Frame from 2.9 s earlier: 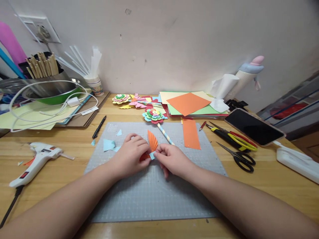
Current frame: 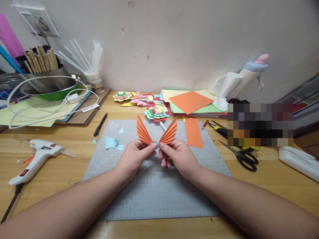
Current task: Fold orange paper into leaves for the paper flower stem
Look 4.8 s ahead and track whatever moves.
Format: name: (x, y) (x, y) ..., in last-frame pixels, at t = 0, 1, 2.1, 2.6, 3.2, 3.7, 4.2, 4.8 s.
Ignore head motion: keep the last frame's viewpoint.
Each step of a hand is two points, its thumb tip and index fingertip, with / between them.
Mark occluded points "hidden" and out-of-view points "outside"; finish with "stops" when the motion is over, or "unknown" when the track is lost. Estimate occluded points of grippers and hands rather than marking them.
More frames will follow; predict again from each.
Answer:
pleated orange paper leaves: (157, 141) (156, 145) (155, 146) (149, 137) (156, 134) (151, 136) stops
left hand: (158, 145)/(158, 146) (159, 147)/(156, 147) (159, 148)/(157, 148) (149, 137)/(149, 137) (151, 144)/(149, 144) (157, 145)/(156, 151) stops
right hand: (159, 143)/(161, 152) (169, 133)/(165, 136) (171, 135)/(171, 136) (161, 147)/(164, 148) (161, 143)/(164, 147) (158, 147)/(160, 152) (159, 148)/(163, 154) (161, 147)/(163, 152)

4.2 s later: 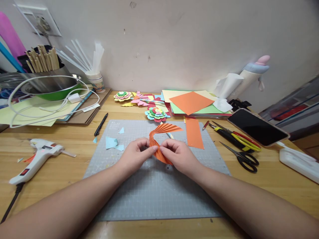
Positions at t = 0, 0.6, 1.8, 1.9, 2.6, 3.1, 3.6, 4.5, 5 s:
pleated orange paper leaves: (153, 137) (153, 137) (154, 139) (154, 139) (151, 137) (158, 144) (157, 147) (163, 145) (163, 146)
left hand: (159, 147)/(157, 153) (158, 148)/(158, 151) (159, 150)/(160, 151) (159, 151)/(160, 152) (152, 138)/(148, 141) (159, 147)/(157, 148) (157, 147)/(155, 151) (161, 148)/(159, 150) (161, 148)/(159, 150)
right hand: (160, 149)/(163, 155) (161, 148)/(164, 153) (157, 153)/(162, 154) (157, 153)/(162, 154) (163, 144)/(166, 142) (161, 145)/(162, 149) (157, 149)/(158, 153) (160, 146)/(160, 150) (161, 145)/(160, 149)

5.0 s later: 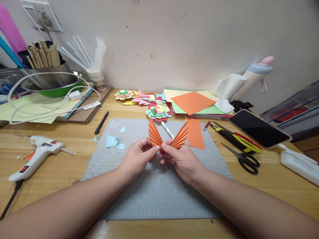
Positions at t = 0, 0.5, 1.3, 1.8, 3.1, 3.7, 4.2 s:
pleated orange paper leaves: (165, 145) (164, 145) (158, 142) (158, 145) (158, 146) (159, 142) (156, 142)
left hand: (163, 147)/(160, 150) (163, 147)/(161, 149) (161, 146)/(158, 143) (163, 150)/(159, 149) (166, 152)/(160, 149) (159, 145)/(162, 143) (158, 147)/(158, 148)

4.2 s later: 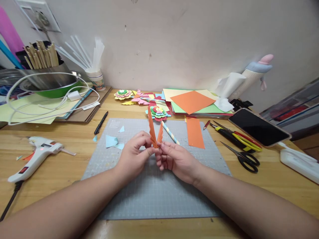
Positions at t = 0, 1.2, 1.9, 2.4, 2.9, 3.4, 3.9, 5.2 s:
pleated orange paper leaves: (156, 141) (159, 143) (159, 144) (159, 145) (160, 153) (160, 156) (160, 160) (160, 152)
left hand: (157, 147)/(158, 148) (155, 152)/(154, 153) (157, 140)/(154, 143) (160, 148)/(160, 151) (161, 150)/(161, 152) (160, 154)/(162, 153) (162, 156)/(162, 156) (159, 157)/(158, 153)
right hand: (160, 143)/(156, 149) (158, 146)/(156, 152) (162, 143)/(161, 146) (160, 149)/(159, 149) (164, 158)/(158, 156) (164, 160)/(158, 159) (165, 164)/(159, 165) (166, 147)/(163, 153)

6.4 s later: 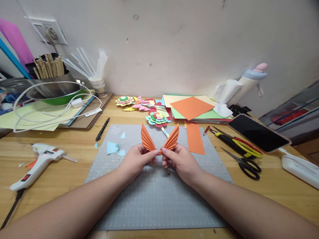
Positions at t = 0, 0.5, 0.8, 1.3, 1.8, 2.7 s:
left hand: (161, 152)/(160, 154) (159, 149)/(157, 152) (157, 148)/(155, 150) (157, 147)/(155, 151) (155, 146)/(154, 149) (158, 147)/(154, 152)

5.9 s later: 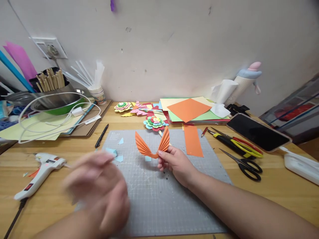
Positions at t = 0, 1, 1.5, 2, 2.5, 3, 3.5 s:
pleated orange paper leaves: (154, 155) (154, 156) (154, 156) (161, 147) (155, 154) (150, 161) (141, 162)
left hand: (131, 154)/(121, 143) (157, 157)/(155, 161) (146, 146)/(144, 148) (147, 159)/(147, 157) (146, 170)/(144, 167) (146, 162)/(144, 155) (148, 160)/(155, 156)
right hand: (158, 151)/(160, 155) (156, 154)/(158, 158) (156, 152)/(158, 156) (162, 146)/(165, 152) (158, 152)/(161, 158) (155, 159)/(156, 165) (160, 155)/(160, 145)

